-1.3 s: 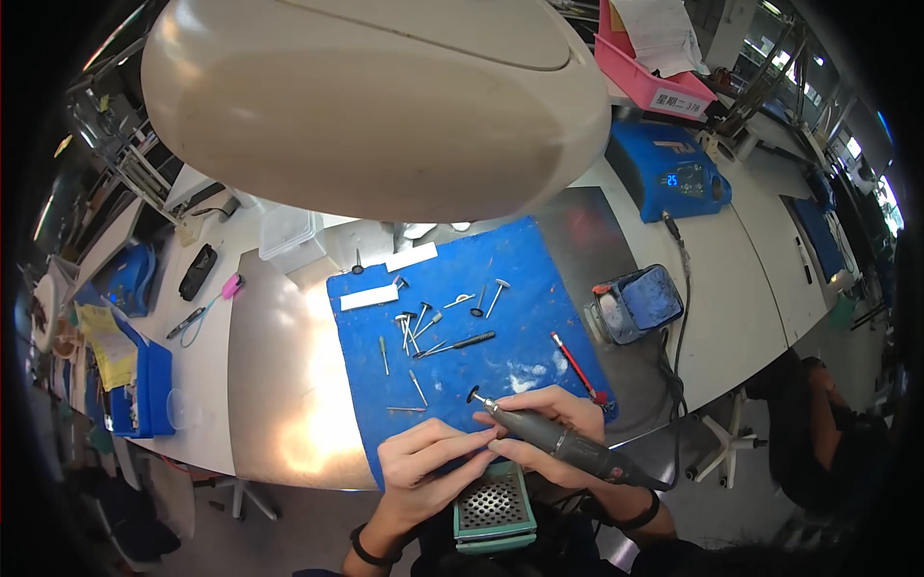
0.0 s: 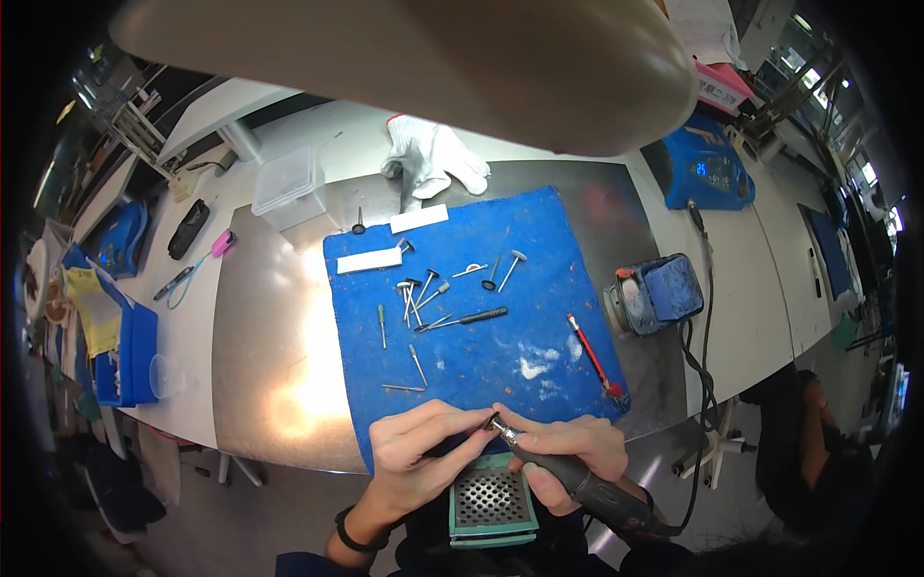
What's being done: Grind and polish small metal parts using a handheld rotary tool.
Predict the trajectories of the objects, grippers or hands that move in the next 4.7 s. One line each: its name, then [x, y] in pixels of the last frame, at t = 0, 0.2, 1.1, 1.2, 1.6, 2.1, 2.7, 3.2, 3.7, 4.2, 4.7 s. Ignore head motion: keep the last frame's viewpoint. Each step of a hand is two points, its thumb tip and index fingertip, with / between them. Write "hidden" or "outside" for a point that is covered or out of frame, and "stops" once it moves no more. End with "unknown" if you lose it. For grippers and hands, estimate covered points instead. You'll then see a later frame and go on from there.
dark gray handheld rotary tool: [575, 477] [579, 478] [577, 483] [576, 486] [576, 486] [575, 441] [573, 439] [574, 474] stops
right hand: [521, 462]/[521, 433] [524, 459]/[522, 435] [511, 471]/[517, 433] [511, 473]/[514, 437] [515, 471]/[514, 437] [513, 423]/[523, 382] [501, 430]/[509, 387] [517, 456]/[521, 424] [515, 456]/[515, 428] [509, 466]/[513, 431] [508, 467]/[514, 434]

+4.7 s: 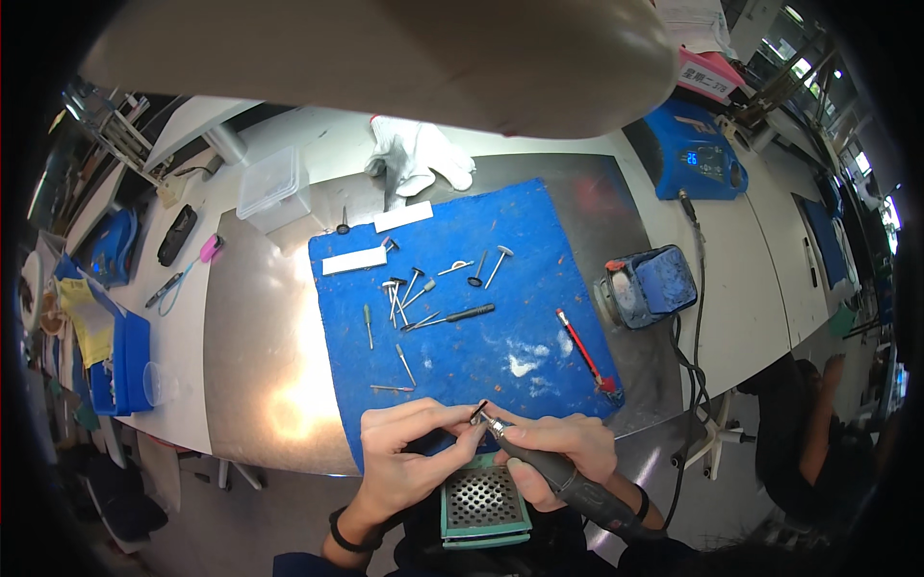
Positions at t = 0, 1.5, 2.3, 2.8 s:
dark gray handheld rotary tool: [566, 480] [564, 491] [570, 491] [711, 390]
small shiny metal part: [476, 421] [474, 431] [476, 430] [477, 398]
left hand: [474, 430]/[474, 408] [473, 433]/[473, 410] [475, 431]/[475, 409] [478, 407]/[475, 389]
right hand: [501, 467]/[506, 433] [501, 478]/[505, 441] [509, 473]/[508, 442] [702, 390]/[699, 423]

